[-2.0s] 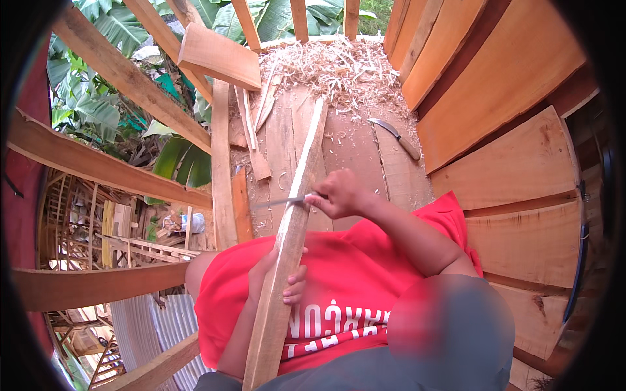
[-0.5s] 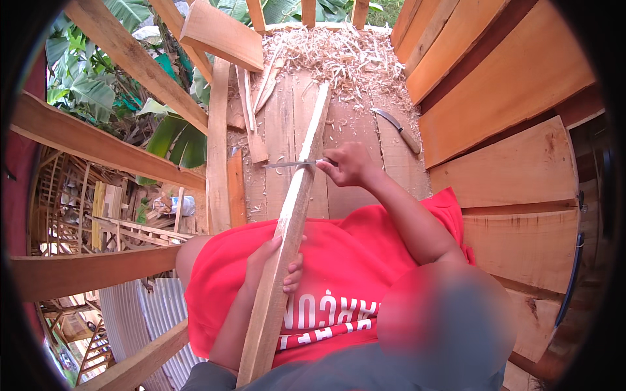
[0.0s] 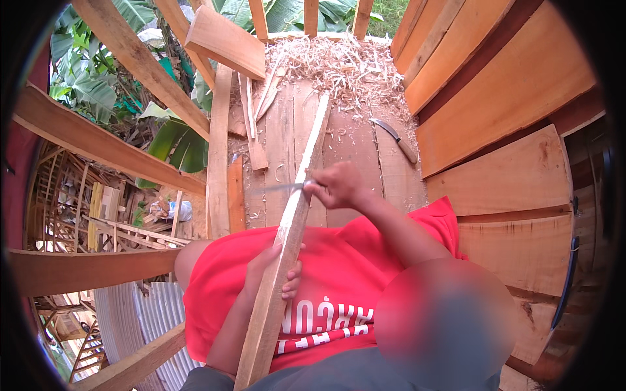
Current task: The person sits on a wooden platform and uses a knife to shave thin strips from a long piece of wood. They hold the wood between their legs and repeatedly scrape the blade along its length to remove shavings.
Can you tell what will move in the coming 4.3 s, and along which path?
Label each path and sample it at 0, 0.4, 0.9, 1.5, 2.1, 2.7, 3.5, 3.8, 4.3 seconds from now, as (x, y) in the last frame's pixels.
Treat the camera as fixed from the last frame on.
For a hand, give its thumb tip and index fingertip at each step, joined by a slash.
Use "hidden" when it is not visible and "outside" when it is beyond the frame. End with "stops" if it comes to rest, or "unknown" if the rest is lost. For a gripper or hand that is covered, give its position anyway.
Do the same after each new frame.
straight-bladed carving knife: (298, 186) (319, 145) (306, 179) (311, 182) (315, 170) (322, 161) (310, 184) (315, 182) (323, 153)
left hand: (275, 242)/(304, 245) (277, 245)/(304, 249) (276, 244)/(303, 247) (289, 251)/(303, 254) (289, 252)/(305, 254) (288, 248)/(305, 254) stops
right hand: (310, 180)/(325, 183) (328, 157)/(343, 167) (312, 181)/(330, 184) (322, 183)/(343, 182) (325, 171)/(342, 171) (332, 161)/(350, 160) (315, 176)/(335, 171) (323, 170)/(338, 166) (333, 157)/(348, 157)

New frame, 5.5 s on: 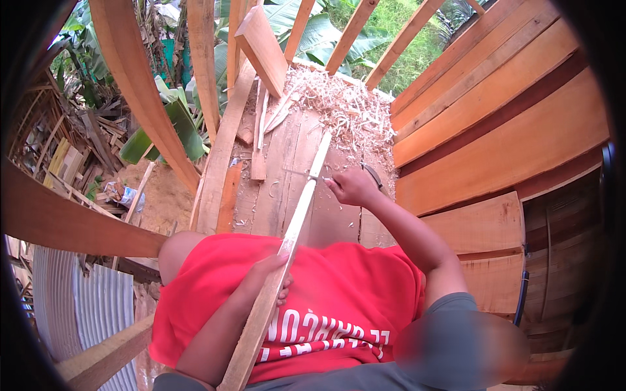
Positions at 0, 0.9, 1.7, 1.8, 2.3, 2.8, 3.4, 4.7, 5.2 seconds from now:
long wooden stick: (290, 244) (295, 245) (295, 244) (298, 243) (295, 245) (288, 245) (303, 297) (376, 350) (382, 275)
straight-bladed carving knife: (316, 177) (333, 167) (321, 184) (339, 160) (364, 172) (367, 180) (375, 172) (333, 200) (380, 170)
left hand: (288, 256)/(294, 264) (290, 259)/(291, 270) (288, 260)/(291, 270) (290, 259)/(293, 270) (287, 260)/(297, 267) (277, 256)/(294, 262) (295, 299)/(314, 299) (373, 365)/(379, 347) (385, 286)/(394, 278)
right hand: (328, 187)/(340, 189) (339, 178)/(350, 182) (334, 178)/(344, 181) (347, 169)/(357, 175) (361, 179)/(365, 191) (366, 179)/(362, 191) (378, 178)/(371, 189) (328, 239)/(338, 230) (368, 187)/(371, 196)

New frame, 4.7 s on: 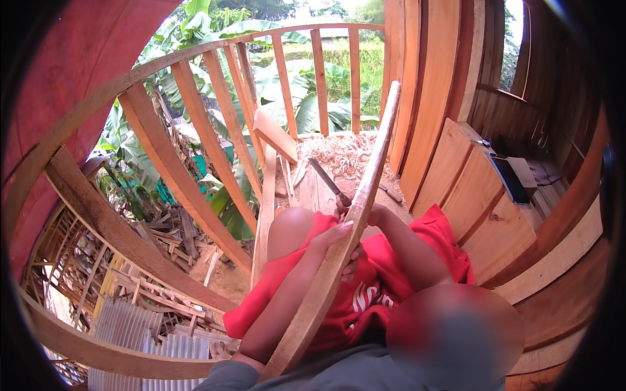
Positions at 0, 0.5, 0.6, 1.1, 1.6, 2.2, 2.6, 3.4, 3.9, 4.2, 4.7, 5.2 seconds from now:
long wooden stick: (355, 221) (351, 191) (354, 198) (341, 214) (331, 220) (328, 231) stops
straight-bladed carving knife: (335, 190) (367, 169) (379, 180) (375, 191) (377, 186) (345, 201) (340, 207) (334, 215) (323, 225) (325, 222) (340, 204) (336, 206)
left hand: (349, 222)/(368, 232) (350, 190)/(368, 197) (353, 198)/(368, 205) (336, 215)/(351, 223) (320, 220)/(339, 228) (316, 227)/(338, 236) (321, 224)/(338, 236) (314, 229)/(337, 231) stops
right hand: (342, 215)/(349, 210) (364, 183)/(369, 188) (373, 185)/(379, 191) (380, 191)/(380, 201) (378, 186)/(376, 194) (353, 203)/(354, 210) (349, 205)/(353, 215) (345, 206)/(353, 218) (340, 210)/(350, 222) (343, 208)/(353, 220) (351, 198)/(359, 210) (347, 199)/(355, 212)

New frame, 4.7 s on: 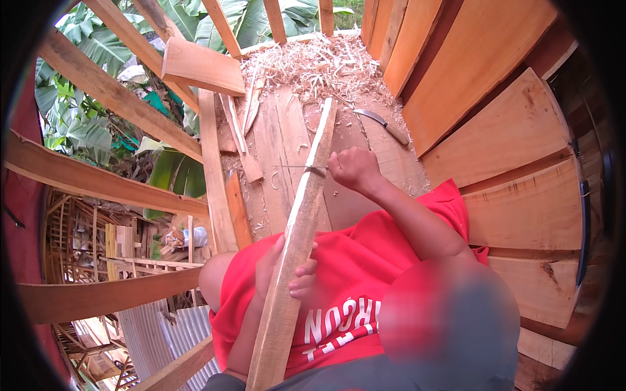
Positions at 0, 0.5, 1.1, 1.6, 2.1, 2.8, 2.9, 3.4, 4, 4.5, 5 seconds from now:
long wooden stick: (300, 233) (298, 235) (297, 235) (294, 235) (301, 236) (294, 238) (297, 236) (293, 237) (299, 236) (293, 237) (287, 232)
straight-bladed carving knife: (314, 168) (308, 171) (308, 167) (298, 193) (327, 143) (298, 185) (311, 162) (301, 180) (317, 150) (307, 169) (313, 147)
left hand: (280, 240)/(315, 246) (277, 239)/(315, 245) (275, 239)/(312, 246) (276, 240)/(311, 246) (281, 242)/(316, 251) (273, 241)/(310, 248) (274, 241)/(311, 248) (272, 243)/(308, 250) (276, 245)/(312, 253) (273, 246)/(309, 254) (265, 244)/(302, 249)
right hand: (331, 158)/(344, 172) (324, 159)/(337, 173) (319, 163)/(332, 176) (317, 164)/(329, 177) (338, 140)/(348, 157) (316, 162)/(330, 174) (319, 158)/(333, 171) (316, 164)/(330, 175) (328, 144)/(338, 158) (329, 149)/(339, 165) (329, 151)/(336, 167)

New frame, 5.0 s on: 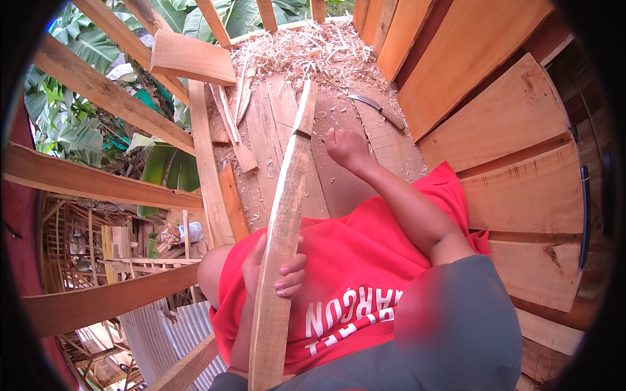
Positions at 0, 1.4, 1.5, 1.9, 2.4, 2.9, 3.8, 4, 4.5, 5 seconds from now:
straight-bladed carving knife: (307, 135) (294, 174) (294, 167) (287, 197) (294, 167) (306, 148) (301, 146) (305, 146) (296, 171) (296, 149)
left hand: (263, 237)/(301, 240) (276, 234)/(304, 243) (276, 235)/(304, 244) (275, 236)/(305, 245) (274, 236)/(306, 244) (279, 238)/(308, 246) (280, 236)/(308, 245) stops
right hand: (323, 138)/(331, 154) (306, 164)/(324, 176) (310, 155)/(327, 168) (305, 161)/(323, 172) (310, 153)/(327, 165) (315, 144)/(329, 157) (315, 142)/(329, 155) (312, 143)/(326, 158) stops

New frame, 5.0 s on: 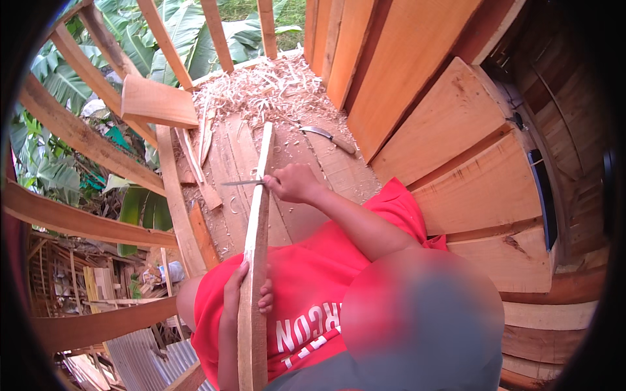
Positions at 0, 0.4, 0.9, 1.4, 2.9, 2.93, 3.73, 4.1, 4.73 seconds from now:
long wooden stick: (256, 250) (253, 244) (257, 241) (259, 236) (262, 248) (261, 249) (269, 249) stops
straight-bladed carving knife: (257, 182) (251, 194) (253, 189) (261, 174) (267, 169) (266, 169) (275, 164) stops
left hand: (243, 260)/(271, 267) (238, 257)/(264, 265) (240, 254)/(266, 264) (242, 251)/(268, 261) (252, 264)/(277, 269) (251, 264)/(277, 269) (258, 264)/(282, 269) stops
right hand: (270, 177)/(285, 185) (266, 189)/(276, 189) (267, 185)/(277, 188) (270, 178)/(279, 183) (277, 171)/(282, 179) (275, 174)/(282, 181) (279, 164)/(298, 181) stops

